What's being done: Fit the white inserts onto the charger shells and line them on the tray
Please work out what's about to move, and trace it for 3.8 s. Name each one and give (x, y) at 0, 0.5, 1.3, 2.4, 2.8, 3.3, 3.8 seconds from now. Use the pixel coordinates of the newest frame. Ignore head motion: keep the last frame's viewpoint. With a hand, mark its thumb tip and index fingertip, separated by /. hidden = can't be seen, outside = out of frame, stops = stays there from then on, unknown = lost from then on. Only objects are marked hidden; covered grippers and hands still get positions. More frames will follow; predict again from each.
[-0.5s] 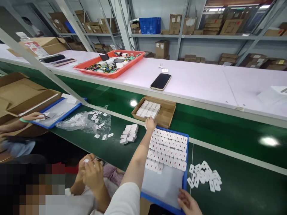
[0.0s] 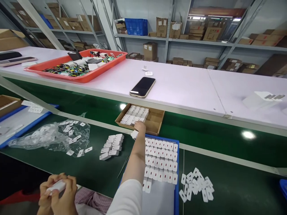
white charger shell: hidden (153, 131) outside outside outside outside outside
left hand: (144, 122)/(140, 121) (156, 133)/(149, 135) unknown
right hand: (55, 192)/(61, 181) (170, 201)/(167, 189) unknown

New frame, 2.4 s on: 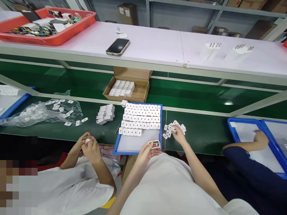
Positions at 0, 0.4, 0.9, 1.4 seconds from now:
left hand: (153, 141)/(157, 142) (154, 141)/(157, 140) (147, 139)/(158, 140) (150, 147)/(156, 144)
right hand: (170, 130)/(169, 127) (170, 131)/(171, 131) (163, 151)/(155, 149) (161, 153)/(151, 152)

